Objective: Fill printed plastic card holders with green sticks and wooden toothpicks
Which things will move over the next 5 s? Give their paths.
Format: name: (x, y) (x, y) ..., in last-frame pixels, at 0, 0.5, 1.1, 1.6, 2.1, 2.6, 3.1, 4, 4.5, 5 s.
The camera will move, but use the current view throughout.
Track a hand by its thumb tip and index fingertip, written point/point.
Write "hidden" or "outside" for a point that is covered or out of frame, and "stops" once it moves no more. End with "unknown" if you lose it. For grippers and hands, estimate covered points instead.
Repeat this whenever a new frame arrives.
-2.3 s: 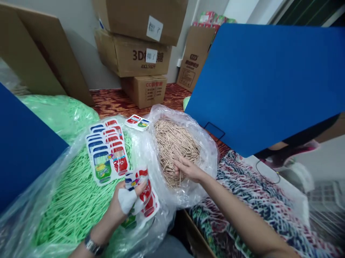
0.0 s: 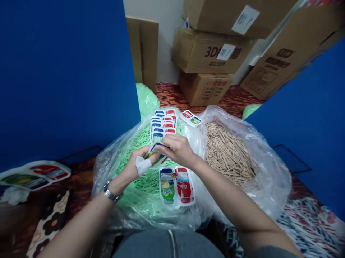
printed red and green plastic pouch: (155, 153) (124, 138) (124, 139) (126, 140) (115, 132) (119, 139) (138, 150) (141, 151) (142, 156) (147, 155)
bunch of green sticks: hidden hidden hidden hidden (139, 151) (147, 146) (157, 118) hidden hidden hidden
left hand: (160, 155)/(155, 160) (130, 147)/(122, 152) (128, 147)/(122, 153) (130, 147)/(121, 154) (121, 139)/(118, 144) (125, 145)/(121, 152) (139, 161)/(136, 165) (142, 160)/(141, 160) (141, 155)/(144, 154) (144, 155)/(142, 155)
right hand: (154, 147)/(162, 152) (143, 171)/(143, 166) (138, 175)/(136, 166) (134, 173)/(136, 171) (135, 155)/(135, 155) (146, 130)/(145, 134) (158, 111)/(154, 115) (146, 141)/(142, 125) (151, 139)/(150, 132) (154, 143)/(155, 142)

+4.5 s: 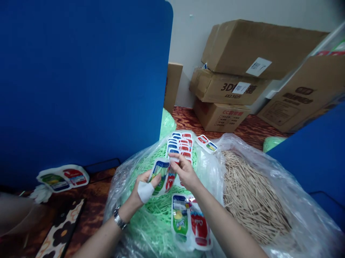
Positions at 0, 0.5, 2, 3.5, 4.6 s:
printed red and green plastic pouch: (163, 176) (167, 176) (177, 178) hidden hidden
stack of filled printed pouches: (181, 146) (181, 146) (181, 146) (180, 164) (179, 167)
left hand: (162, 175)/(163, 174) (165, 175)/(162, 174) (170, 177)/(167, 164) (179, 182)/(181, 182) (172, 186)/(166, 152)
right hand: (173, 160)/(172, 153) (175, 165)/(176, 164) (185, 167)/(182, 166) (189, 150)/(183, 148) (179, 184)/(195, 155)

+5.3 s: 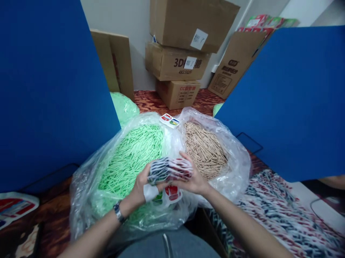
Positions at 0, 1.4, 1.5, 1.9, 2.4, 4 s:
stack of filled printed pouches: (170, 171) (170, 185) (170, 185) (169, 184) (167, 183) outside
left hand: (165, 183)/(160, 161) (162, 193)/(157, 171) stops
right hand: (174, 186)/(181, 153) (185, 202)/(188, 185) (188, 201)/(187, 191) (191, 197)/(184, 196) (179, 203)/(174, 193) outside/(287, 234)

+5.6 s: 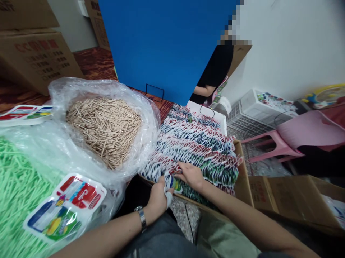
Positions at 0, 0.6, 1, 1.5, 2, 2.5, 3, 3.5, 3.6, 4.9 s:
printed red and green plastic pouch: (67, 210) (67, 210) (67, 210) (67, 210) (67, 210) (67, 210) (67, 210) (68, 209) (65, 212) outside
left hand: (172, 189)/(171, 182) (166, 186)/(166, 182) (166, 187)/(167, 183) (160, 192)/(166, 182) (156, 206)/(164, 196) (145, 217)/(151, 209) (84, 245)/(95, 233) (75, 228)/(78, 222) (74, 228)/(77, 221) (1, 232)/(23, 225)
right hand: (175, 175)/(176, 164) (189, 181)/(185, 172) (178, 178)/(179, 174) (172, 177)/(173, 170) (172, 178)/(173, 169) (170, 173)/(172, 171) (108, 195)/(111, 190) (59, 196)/(59, 187) (52, 197)/(60, 189) outside

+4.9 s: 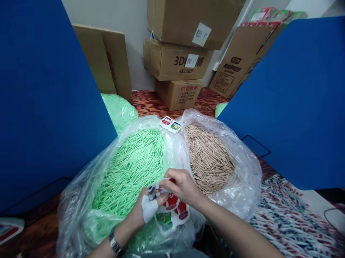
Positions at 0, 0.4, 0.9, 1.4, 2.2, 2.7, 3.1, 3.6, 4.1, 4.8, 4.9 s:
printed red and green plastic pouch: (161, 191) (165, 187) (167, 183) (170, 181) (186, 172) (192, 169) (193, 166) (177, 174) (145, 172) (94, 165) (95, 165)
bunch of tan sticks: hidden hidden hidden (212, 158) (218, 151) (223, 149) (200, 164) hidden hidden hidden hidden
left hand: (168, 195)/(168, 196) (172, 193)/(168, 194) (176, 189)/(173, 190) (181, 189)/(177, 191) (194, 178)/(190, 180) (196, 174)/(192, 178) (195, 171)/(192, 173) (180, 174)/(176, 177) (148, 175)/(140, 182) (101, 172)/(98, 175) (102, 173)/(99, 175)
right hand: (159, 181)/(167, 186) (174, 180)/(168, 179) (210, 158)/(213, 158) (209, 156)/(210, 156) (222, 143)/(217, 145) (223, 149)/(214, 150) (217, 157)/(210, 143) (179, 163)/(184, 168) (154, 162)/(148, 160) (142, 200)/(132, 190) (141, 198)/(136, 193)

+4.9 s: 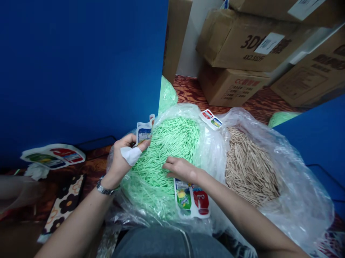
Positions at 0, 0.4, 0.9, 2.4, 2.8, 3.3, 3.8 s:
printed red and green plastic pouch: (144, 133) (143, 133) (148, 134) (154, 140) stops
left hand: (148, 142)/(144, 142) (147, 142)/(144, 141) (151, 143)/(147, 145) (157, 146)/(150, 152) stops
right hand: (167, 176)/(164, 170) (162, 177)/(156, 171) (164, 172)/(164, 173) (163, 174)/(162, 168) (157, 175)/(161, 173) (155, 180)/(156, 172) (152, 178)/(154, 173)

